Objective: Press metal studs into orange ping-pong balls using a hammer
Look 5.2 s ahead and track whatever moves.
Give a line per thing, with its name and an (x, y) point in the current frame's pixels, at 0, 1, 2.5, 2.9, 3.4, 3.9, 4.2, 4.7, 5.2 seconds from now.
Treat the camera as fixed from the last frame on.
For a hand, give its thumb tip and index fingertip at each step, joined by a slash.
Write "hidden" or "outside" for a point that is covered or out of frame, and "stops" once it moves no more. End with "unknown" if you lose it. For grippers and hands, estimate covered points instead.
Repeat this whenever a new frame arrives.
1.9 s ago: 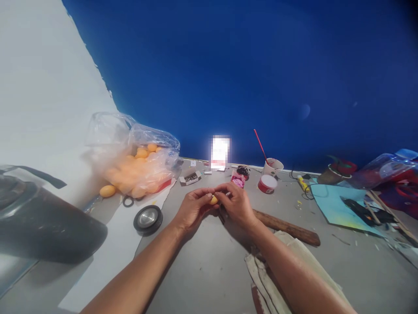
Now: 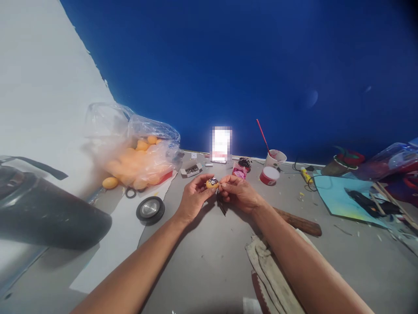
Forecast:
left hand: (218, 188)/(213, 177) (216, 189)/(216, 176) (211, 191)/(215, 177) (208, 191)/(213, 179) (219, 188)/(214, 177) stops

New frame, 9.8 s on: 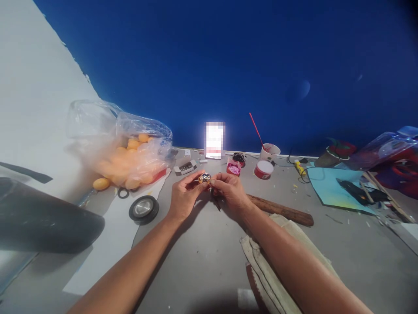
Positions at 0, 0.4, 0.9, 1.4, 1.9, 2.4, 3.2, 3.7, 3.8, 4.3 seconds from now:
orange ping-pong ball with metal studs: (204, 179) (205, 179) (206, 178) (206, 179) (204, 179) (204, 180) (193, 177) (201, 179) (201, 182) (202, 184)
claw hammer with wooden handle: (261, 204) (261, 204) (261, 204) (261, 204) (261, 204) (261, 204) (250, 194) (254, 186) (250, 190) (253, 190)
left hand: (210, 182)/(204, 172) (209, 182)/(204, 172) (210, 183)/(205, 172) (208, 181)/(207, 173) (207, 180)/(206, 172) (209, 184)/(203, 174) (199, 185)/(195, 172) (207, 187)/(205, 176) stops
right hand: (210, 182)/(211, 185) (210, 182)/(212, 187) (209, 180)/(214, 183) (209, 179)/(215, 184) (208, 187)/(208, 176) (214, 187)/(208, 178) (222, 184)/(222, 186) (220, 178)/(222, 173) stops

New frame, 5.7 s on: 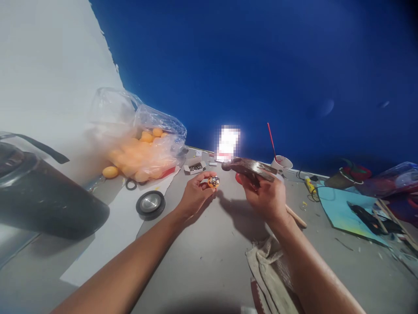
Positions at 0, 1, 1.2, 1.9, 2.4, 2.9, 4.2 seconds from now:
orange ping-pong ball with metal studs: (214, 181) (203, 177) (205, 177) (210, 180) (219, 186) stops
claw hammer with wooden handle: (269, 188) (267, 201) (266, 204) (263, 210) (273, 210) stops
left hand: (219, 191)/(216, 176) (204, 171)/(205, 168) (207, 174)/(206, 168) (210, 184)/(212, 173) (221, 188)/(217, 176) (221, 186)/(220, 181) (226, 188)/(222, 179)
right hand: (241, 176)/(243, 177) (231, 196)/(229, 194) (232, 197)/(230, 194) (231, 200)/(231, 199) (219, 194)/(217, 182) (220, 189)/(219, 180) (221, 191)/(219, 179)

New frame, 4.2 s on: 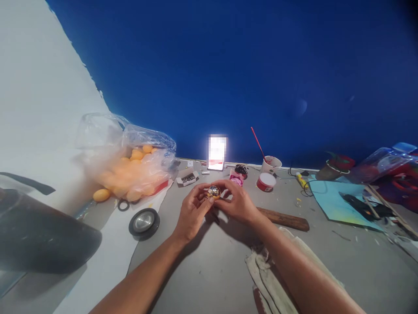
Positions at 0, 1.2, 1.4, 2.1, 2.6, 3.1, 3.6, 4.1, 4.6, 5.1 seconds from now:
left hand: (216, 196)/(213, 188) (215, 197)/(212, 191) (212, 199)/(210, 193) (212, 197)/(211, 195) (215, 200)/(212, 191) (213, 197)/(210, 192) (216, 200)/(212, 185) (213, 193)/(209, 187) (210, 192)/(208, 188) (208, 190)/(213, 193)

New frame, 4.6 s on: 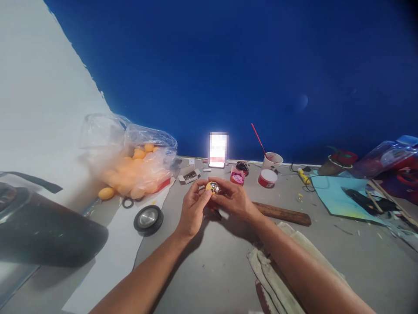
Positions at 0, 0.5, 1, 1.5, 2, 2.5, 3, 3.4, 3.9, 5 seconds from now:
orange ping-pong ball with metal studs: (212, 188) (212, 190) (212, 189) (212, 189) (213, 191) (214, 190) (209, 186) (211, 187) (200, 183) (202, 188)
claw hammer with wooden handle: (261, 208) (261, 208) (261, 208) (261, 208) (261, 208) (261, 208) (261, 208) (261, 208) (262, 210) (253, 199)
left hand: (212, 189)/(210, 185) (210, 187)/(214, 190) (211, 186)/(217, 184) (213, 188)/(216, 181) (217, 191)/(222, 185) (217, 192)/(217, 186) (210, 186)/(210, 187) (211, 187)/(212, 186) (207, 185)/(200, 182) (210, 194)/(205, 184)
right hand: (210, 197)/(205, 183) (209, 197)/(206, 187) (214, 197)/(205, 187) (212, 191)/(207, 184) (213, 187)/(208, 190) (215, 190)/(208, 186) unknown

